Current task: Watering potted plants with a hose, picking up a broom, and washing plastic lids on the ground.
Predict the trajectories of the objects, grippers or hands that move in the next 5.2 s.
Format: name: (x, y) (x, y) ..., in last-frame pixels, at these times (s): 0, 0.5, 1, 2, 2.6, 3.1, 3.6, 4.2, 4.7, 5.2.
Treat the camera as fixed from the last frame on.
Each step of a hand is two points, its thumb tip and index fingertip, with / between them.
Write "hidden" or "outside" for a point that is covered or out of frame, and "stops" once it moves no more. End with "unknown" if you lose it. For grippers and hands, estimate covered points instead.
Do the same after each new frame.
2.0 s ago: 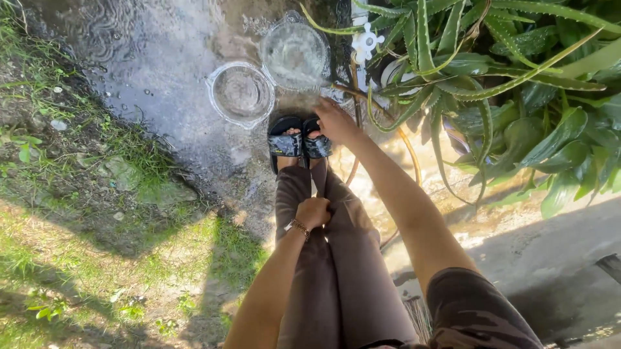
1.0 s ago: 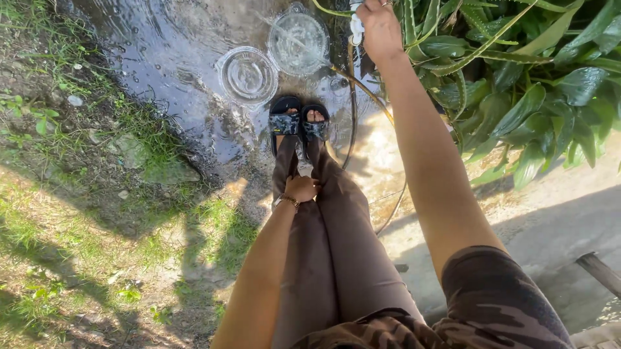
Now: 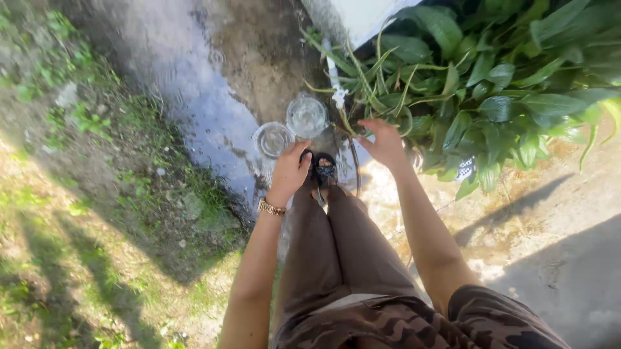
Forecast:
left hand: (308, 154)/(310, 141) (429, 271)/(452, 247) (346, 274)/(350, 250) (344, 206)/(339, 207) (343, 131)/(337, 129) outside outside (598, 206)/(584, 188) outside outside
right hand: (357, 139)/(357, 121) (504, 232)/(483, 220) (409, 292)/(421, 274) outside outside outside outside outside outside outside

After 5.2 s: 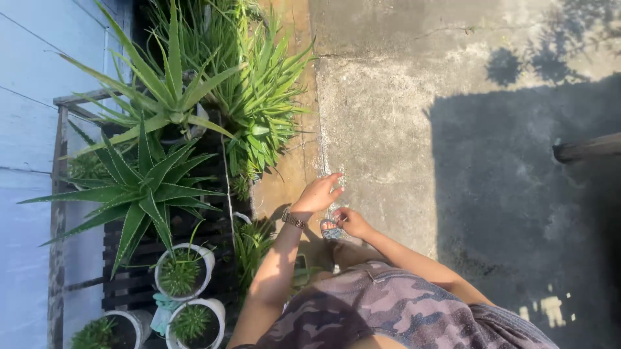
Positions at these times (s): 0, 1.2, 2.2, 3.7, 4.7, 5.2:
left hand: (340, 188)/(342, 175) outside outside outside outside outside
right hand: (337, 221)/(335, 214) outside outside outside outside outside

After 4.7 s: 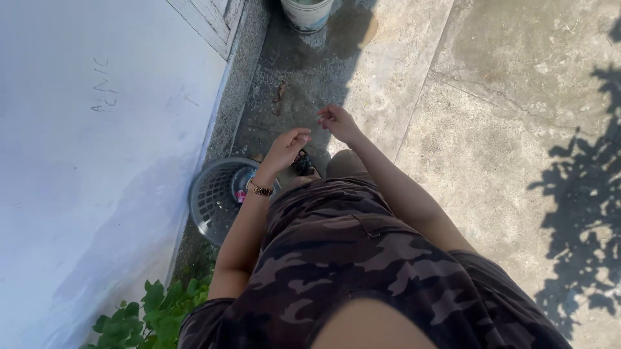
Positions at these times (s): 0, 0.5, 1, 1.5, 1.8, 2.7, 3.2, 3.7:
white plastic bucket: (307, 12) (307, 12) (307, 12) (307, 12) (303, 10) outside outside outside
left hand: (305, 139)/(312, 132) (318, 53)/(315, 56) (316, 28)/(308, 27) (313, 11)/(305, 4) (310, 10)/(304, 1) outside outside outside
right hand: (323, 122)/(319, 116) (337, 31)/(334, 29) outside outside outside outside outside outside

